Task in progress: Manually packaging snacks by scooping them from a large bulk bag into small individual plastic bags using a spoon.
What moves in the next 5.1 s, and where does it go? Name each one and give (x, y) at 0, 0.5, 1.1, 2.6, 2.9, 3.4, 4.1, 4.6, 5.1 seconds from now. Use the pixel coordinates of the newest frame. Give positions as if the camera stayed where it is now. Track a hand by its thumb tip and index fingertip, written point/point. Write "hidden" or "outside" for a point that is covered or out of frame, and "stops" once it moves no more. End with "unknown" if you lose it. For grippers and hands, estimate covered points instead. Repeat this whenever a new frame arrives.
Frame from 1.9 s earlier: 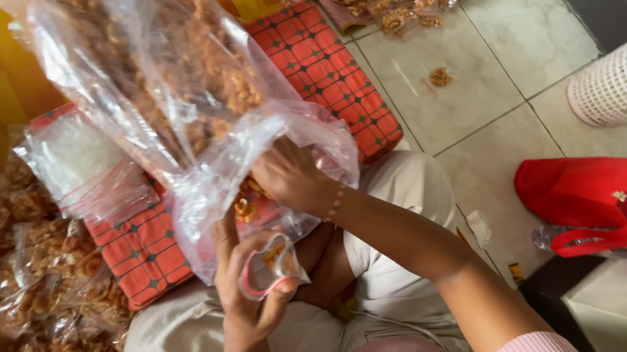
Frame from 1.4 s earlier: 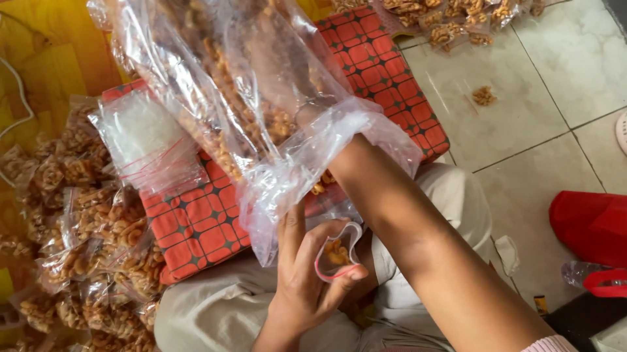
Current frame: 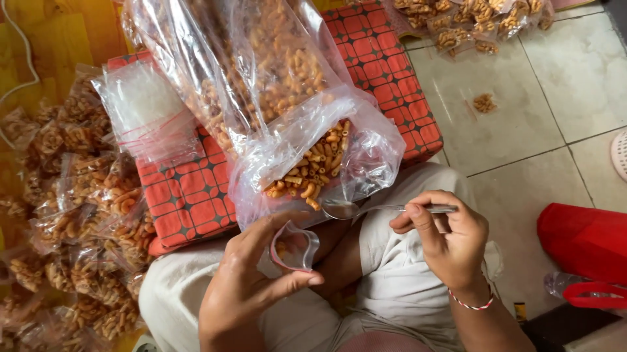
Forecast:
metal spoon: (387, 207) (368, 193) (419, 192) (360, 198) (372, 202) (389, 197) (395, 233) (386, 244) (359, 221)
small clear zip bag: (294, 248) (285, 246) hidden (258, 294) (266, 282) (305, 240) (327, 206) (315, 214) (237, 309)
left hand: (323, 285)/(305, 218) (314, 285)/(300, 217) (343, 227)/(308, 197) (301, 327)/(283, 258) (307, 324)/(284, 229) (336, 272)/(303, 208) (353, 221)/(316, 182) (338, 226)/(307, 190) outside/(223, 244)
right hand: (411, 210)/(415, 205) (390, 196)/(388, 187) (473, 195)/(462, 186) (371, 203)/(375, 196) (389, 209)/(388, 201) (425, 202)/(419, 194) (421, 248)/(417, 238) (456, 326)/(460, 315) (356, 235)/(369, 224)

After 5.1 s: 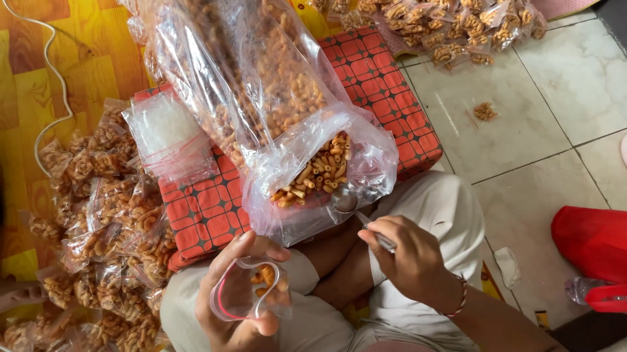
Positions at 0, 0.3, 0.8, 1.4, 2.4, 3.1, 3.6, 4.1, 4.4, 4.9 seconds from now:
metal spoon: (363, 220) (365, 206) (387, 202) (400, 199) (365, 205) (382, 207) (436, 216) (441, 237) (360, 216) (376, 205)
small clear zip bag: (257, 287) (262, 274) (309, 227) (341, 208) (281, 250) (285, 249) (339, 213) (306, 236) (270, 267) (281, 251)
left hand: (269, 327)/(245, 236) (286, 310)/(249, 225) (336, 242)/(311, 195) (362, 221)/(330, 180) (287, 271)/(280, 210) (299, 275)/(281, 209) (356, 229)/(323, 186) (319, 244)/(305, 207) (283, 286)/(268, 233) (301, 275)/(280, 215)
right hand: (362, 234)/(372, 222) (372, 216)/(380, 208) (415, 210)/(412, 200) (418, 191)/(407, 190) (376, 209)/(380, 203) (409, 213)/(406, 206) (479, 224)/(477, 216) (458, 256)/(474, 241) (361, 226)/(368, 217) (397, 213)/(396, 206)

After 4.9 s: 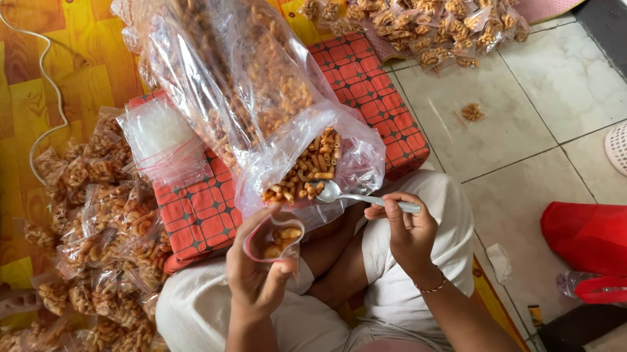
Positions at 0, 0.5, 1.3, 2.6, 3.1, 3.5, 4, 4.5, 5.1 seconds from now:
metal spoon: (367, 198) (415, 184) (371, 204) (377, 219) (405, 200) (350, 197) (371, 189) (390, 218) (354, 208)
small clear zip bag: (275, 241) (317, 202) (284, 223) (331, 210) (287, 236) (260, 255) (286, 245) (324, 213) (307, 203)
left hand: (295, 262)/(274, 207) (334, 219)/(300, 178) (297, 247)/(275, 189) (350, 220)/(318, 176) (315, 261)/(276, 194) (280, 285)/(245, 205) (317, 272)/(276, 203) (354, 218)/(307, 169) (311, 220)/(293, 171)
right hand: (388, 206)/(387, 199) (455, 188)/(450, 180) (387, 205)/(386, 202) (392, 229)/(390, 222) (428, 205)/(427, 196) (362, 202)/(361, 197) (401, 191)/(397, 187) (411, 230)/(408, 221) (359, 218)/(367, 206)

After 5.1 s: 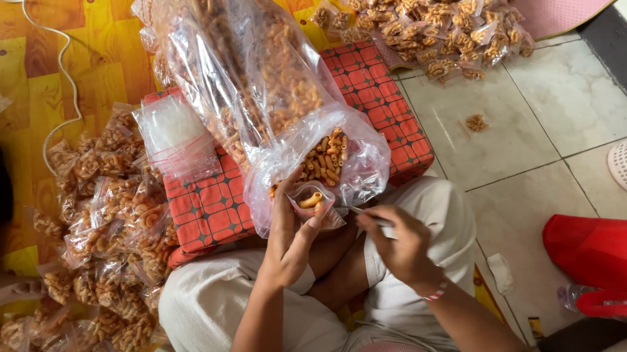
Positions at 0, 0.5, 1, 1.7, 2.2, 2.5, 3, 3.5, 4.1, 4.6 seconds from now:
metal spoon: (357, 210) hidden hidden hidden hidden hidden hidden hidden (338, 216) (338, 216)
small clear zip bag: (312, 202) (333, 216) (350, 230) (355, 234) (358, 239) (360, 239) (359, 243) (362, 240) (344, 277) hidden
left hand: (314, 219)/(299, 172) (341, 225)/(330, 190) (353, 229)/(353, 219) (354, 230)/(354, 222) (358, 237)/(362, 226) (362, 239)/(364, 227) (354, 234)/(358, 227) (363, 236)/(362, 228) (331, 272)/(331, 261) (130, 183)/(133, 185)
right hand: (361, 220)/(369, 208) (384, 221)/(380, 198) (367, 223)/(366, 217) (383, 224)/(382, 222) (381, 230)/(381, 226) (374, 234)/(374, 231) (372, 234)/(373, 228) (369, 234)/(370, 230) (367, 262)/(368, 256) (382, 239)/(376, 234)

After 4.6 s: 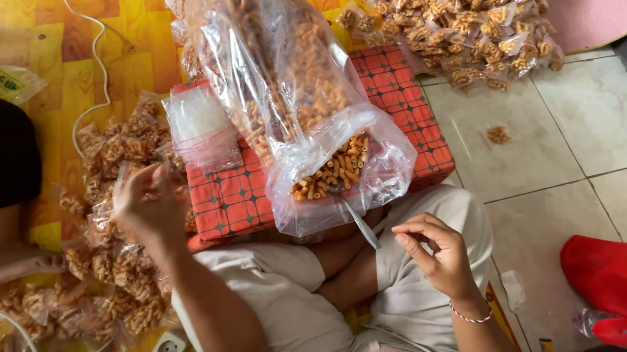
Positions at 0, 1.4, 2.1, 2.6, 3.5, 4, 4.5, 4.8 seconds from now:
metal spoon: (356, 217) (356, 217) (356, 217) (367, 208) (376, 203) (432, 206) (404, 225) (389, 245)
small clear zip bag: hidden (375, 248) (363, 258) (292, 264) (295, 253) (344, 225) (360, 225) (350, 220)
left hand: (158, 169)/(160, 170) (376, 242)/(370, 245) (381, 284)/(376, 224) (325, 293)/(298, 241) (329, 277)/(300, 230) (369, 253)/(342, 211) (380, 235)/(357, 198) (369, 229)/(347, 195)
right hand: (400, 241)/(394, 235) (398, 249)/(403, 228) (419, 244)/(409, 239) (373, 226)/(377, 214) (390, 222)/(390, 208) (440, 233)/(438, 220) (428, 232)/(422, 222) (421, 280)/(410, 266)

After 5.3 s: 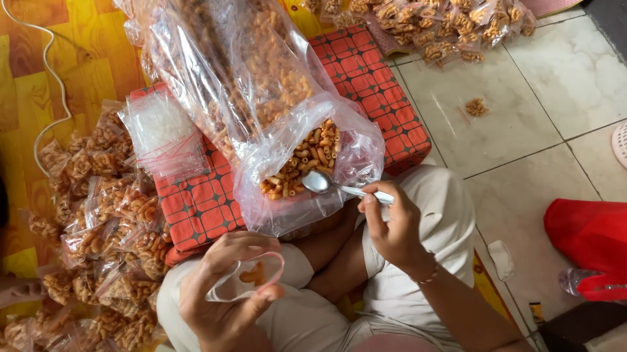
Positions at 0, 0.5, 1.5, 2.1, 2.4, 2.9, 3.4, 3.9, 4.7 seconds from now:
metal spoon: (349, 190) (343, 184) (392, 187) (403, 238) (325, 188) (344, 178) (354, 194) (360, 192) (413, 196)
small clear zip bag: (250, 276) (264, 248) (340, 210) (315, 211) (247, 261) (260, 247) (272, 243) (266, 241) (340, 218)
left hand: (284, 292)/(254, 253) (298, 265)/(267, 222) (358, 225)/(325, 191) (331, 222)/(311, 195) (279, 269)/(253, 234) (293, 262)/(261, 218) (302, 256)/(273, 214) (297, 257)/(261, 212) (350, 232)/(325, 190)
right hand: (367, 199)/(366, 189) (369, 192)/(366, 184) (411, 182)/(405, 174) (445, 261)/(443, 253) (342, 200)/(336, 190) (368, 192)/(364, 182) (369, 197)/(369, 194) (382, 198)/(376, 190) (462, 179)/(447, 181)

